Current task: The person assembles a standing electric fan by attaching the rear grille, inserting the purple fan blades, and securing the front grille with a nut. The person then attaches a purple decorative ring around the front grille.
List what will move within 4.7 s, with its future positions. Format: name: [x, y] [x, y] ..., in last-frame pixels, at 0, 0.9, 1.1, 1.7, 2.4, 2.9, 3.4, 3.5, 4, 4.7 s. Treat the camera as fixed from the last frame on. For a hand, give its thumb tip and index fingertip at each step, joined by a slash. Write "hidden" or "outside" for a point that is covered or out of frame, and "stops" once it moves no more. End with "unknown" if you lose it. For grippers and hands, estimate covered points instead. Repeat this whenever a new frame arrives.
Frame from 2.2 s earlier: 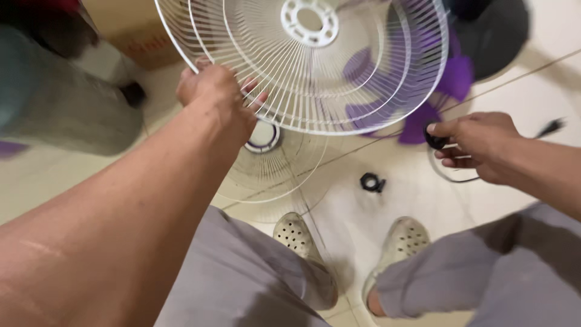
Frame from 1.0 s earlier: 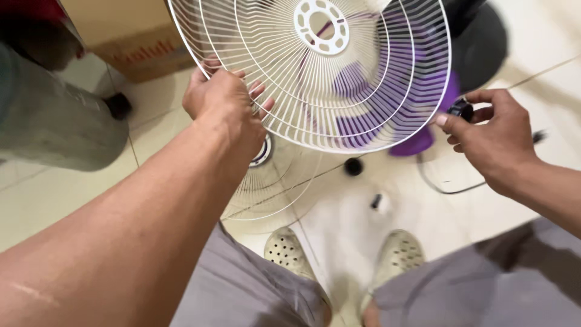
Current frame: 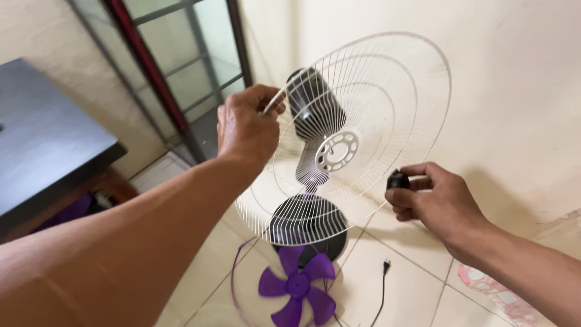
white wire rear fan grille: [337, 152] [327, 122] [324, 121] [319, 117] [320, 116] [320, 110] stops
black ring-shaped grille lock nut: [398, 183] [340, 147] [333, 147] [332, 141] [324, 132] [313, 118] stops
left hand: [273, 111]/[282, 101] [291, 63]/[322, 38] [289, 58]/[321, 30] [283, 62]/[315, 34] [292, 71]/[322, 27] [287, 66]/[314, 23] [282, 65]/[312, 21] [279, 64]/[312, 21] [275, 60]/[307, 20] [274, 58]/[306, 21]
right hand: [390, 192]/[400, 180] [337, 152]/[345, 152] [332, 151]/[339, 150] [332, 143]/[340, 144] [323, 140]/[335, 139] [324, 119]/[314, 125] [321, 120]/[314, 128] [325, 123]/[313, 134] [332, 118]/[315, 133] [326, 118]/[326, 125]

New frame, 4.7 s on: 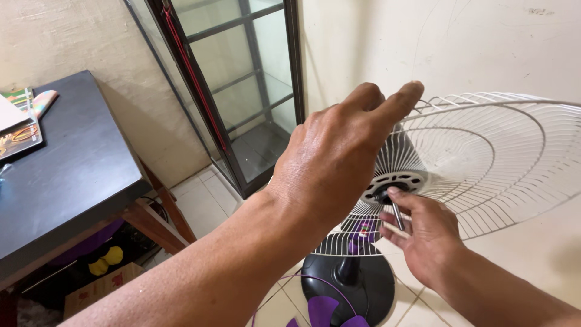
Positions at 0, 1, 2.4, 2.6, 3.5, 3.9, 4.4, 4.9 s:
white wire rear fan grille: [393, 185] [393, 181] [392, 192] [392, 193] [386, 211] stops
black ring-shaped grille lock nut: [390, 193] [387, 190] [391, 199] [391, 199] [383, 215] stops
left hand: [354, 130]/[415, 84] [371, 129]/[422, 87] [278, 219]/[289, 212] [276, 223]/[288, 207] [266, 263]/[244, 213] outside/[205, 303] outside outside
right hand: [402, 192]/[398, 197] [399, 193]/[381, 193] [409, 196]/[399, 202] [409, 200]/[400, 202] [431, 243]/[427, 263] outside/[425, 324] outside outside

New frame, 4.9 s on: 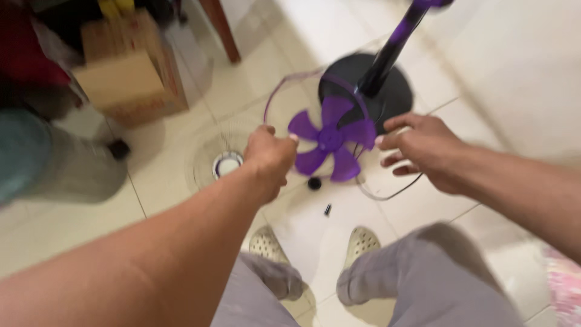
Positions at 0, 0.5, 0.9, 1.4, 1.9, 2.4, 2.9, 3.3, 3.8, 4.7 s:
purple five-blade fan propeller: [330, 139] [330, 139] [340, 135] [336, 130] [335, 125] [354, 96] [466, 39] outside hidden outside
black round blade cap nut: [314, 183] [314, 183] [328, 183] [357, 166] [353, 162] [370, 146] [576, 92] hidden hidden hidden
left hand: [292, 138]/[271, 132] [315, 161]/[307, 158] [318, 161]/[306, 157] [325, 174]/[321, 166] [318, 144]/[304, 146] [306, 102]/[310, 102] [448, 2]/[436, 20] unknown
right hand: [379, 141]/[384, 128] [331, 177]/[327, 168] [335, 186]/[336, 182] [361, 155]/[364, 156] [362, 152]/[362, 152] [382, 135]/[382, 137] [498, 109]/[506, 99] unknown

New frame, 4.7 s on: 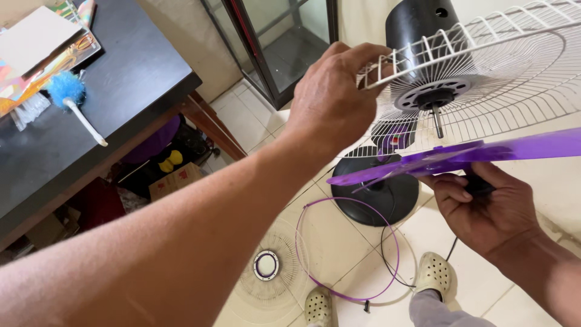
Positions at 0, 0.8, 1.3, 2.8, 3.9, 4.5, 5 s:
purple five-blade fan propeller: [442, 159] [444, 151] [445, 147] [446, 111] [452, 118] [449, 122] [446, 119]
black round blade cap nut: [478, 184] [480, 180] [475, 175] [451, 159] [446, 137] [447, 136] [428, 149]
left hand: [379, 82]/[383, 54] [380, 76]/[384, 60] [374, 74]/[384, 59] [449, 98]/[438, 116] [447, 96]/[424, 118] [438, 107]/[417, 127] [435, 104]/[411, 124]
right hand: [472, 157]/[461, 156] [502, 136]/[440, 149] [488, 136]/[445, 149] [467, 149]/[436, 145] [461, 128]/[446, 134] [438, 141]/[437, 139] [477, 139]/[474, 135]

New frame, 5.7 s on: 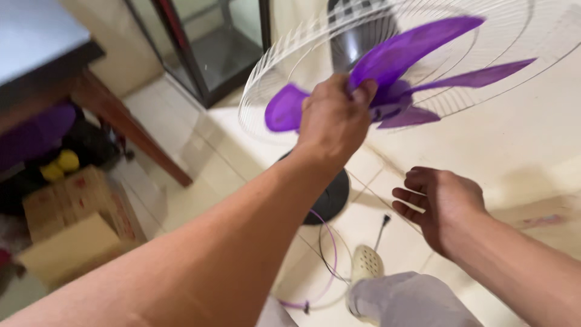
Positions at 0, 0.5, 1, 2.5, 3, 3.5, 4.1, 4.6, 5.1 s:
purple five-blade fan propeller: [386, 100] [390, 102] [390, 102] [390, 102] [390, 102] [390, 102] [390, 102] [390, 102] [369, 138]
black round blade cap nut: hidden hidden outside outside outside outside hidden outside [382, 164]
left hand: [368, 87]/[357, 96] [241, 225]/[224, 195] outside outside outside outside unknown
right hand: [419, 177]/[410, 175] [353, 252]/[354, 238] outside outside outside outside outside outside [391, 167]/[382, 165]

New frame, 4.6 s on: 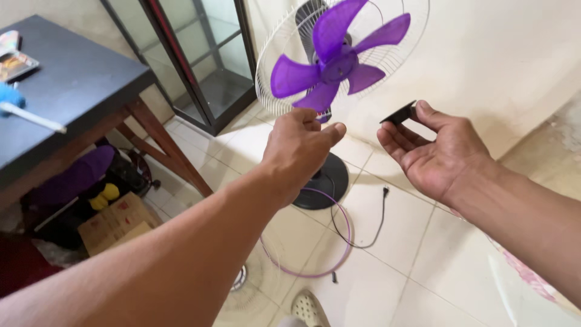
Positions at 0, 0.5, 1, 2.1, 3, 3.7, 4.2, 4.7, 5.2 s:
purple five-blade fan propeller: [339, 66] [354, 26] [353, 31] [351, 25] [353, 25] [354, 23] [353, 26] [356, 24] [357, 24]
black round blade cap nut: [399, 114] [366, 61] [353, 71] [353, 65] [355, 60] stops
left hand: [341, 134]/[317, 136] [351, 37]/[333, 34] [347, 25]/[345, 39] [344, 25]/[343, 37] [343, 19]/[339, 37] [346, 18]/[341, 37] [345, 19]/[340, 36] [346, 18]/[342, 36] [346, 19]/[341, 41]
right hand: [423, 111]/[416, 117] [373, 64]/[366, 64] [355, 73]/[350, 75] [356, 68]/[355, 67] [366, 62]/[368, 60] [365, 63]/[359, 64] [354, 66]/[355, 62] [364, 59]/[360, 61] [363, 63]/[363, 62]

